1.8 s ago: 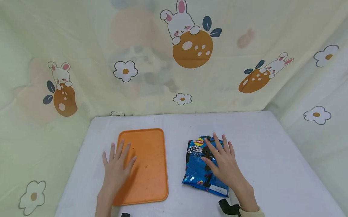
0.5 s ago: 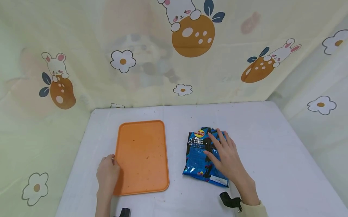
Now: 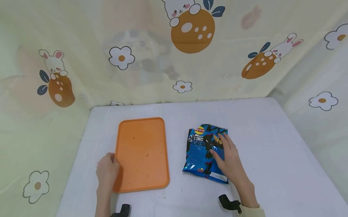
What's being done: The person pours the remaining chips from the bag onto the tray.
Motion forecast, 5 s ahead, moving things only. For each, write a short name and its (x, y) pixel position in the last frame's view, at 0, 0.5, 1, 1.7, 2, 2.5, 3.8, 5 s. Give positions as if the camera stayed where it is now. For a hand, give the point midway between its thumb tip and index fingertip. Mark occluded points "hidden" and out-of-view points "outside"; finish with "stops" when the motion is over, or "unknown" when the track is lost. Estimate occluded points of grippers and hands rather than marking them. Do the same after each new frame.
blue chip bag: (206, 153) (206, 153) (207, 152) (206, 152) (204, 148) (201, 146) (189, 134) (179, 132)
right hand: (219, 142) (229, 147) (232, 155) (228, 160) (226, 156) (223, 153) (211, 138) (200, 136)

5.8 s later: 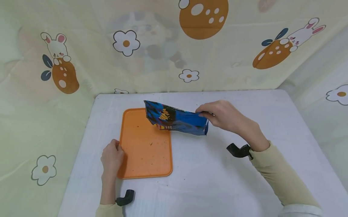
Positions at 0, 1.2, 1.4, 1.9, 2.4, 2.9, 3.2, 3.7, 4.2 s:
blue chip bag: (176, 119) (158, 117) (155, 118) (153, 116) (157, 115) (157, 118) stops
right hand: (203, 115) (188, 109) (185, 109) (184, 108) (184, 108) (182, 111) stops

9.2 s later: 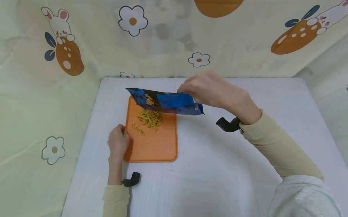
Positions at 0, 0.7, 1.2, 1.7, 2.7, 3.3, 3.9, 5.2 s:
blue chip bag: (165, 102) (174, 105) (184, 105) (209, 107) (243, 110) (231, 111) (212, 112) (210, 120)
right hand: (188, 95) (198, 106) (210, 110) (234, 118) (265, 120) (252, 123) (212, 130) (194, 132)

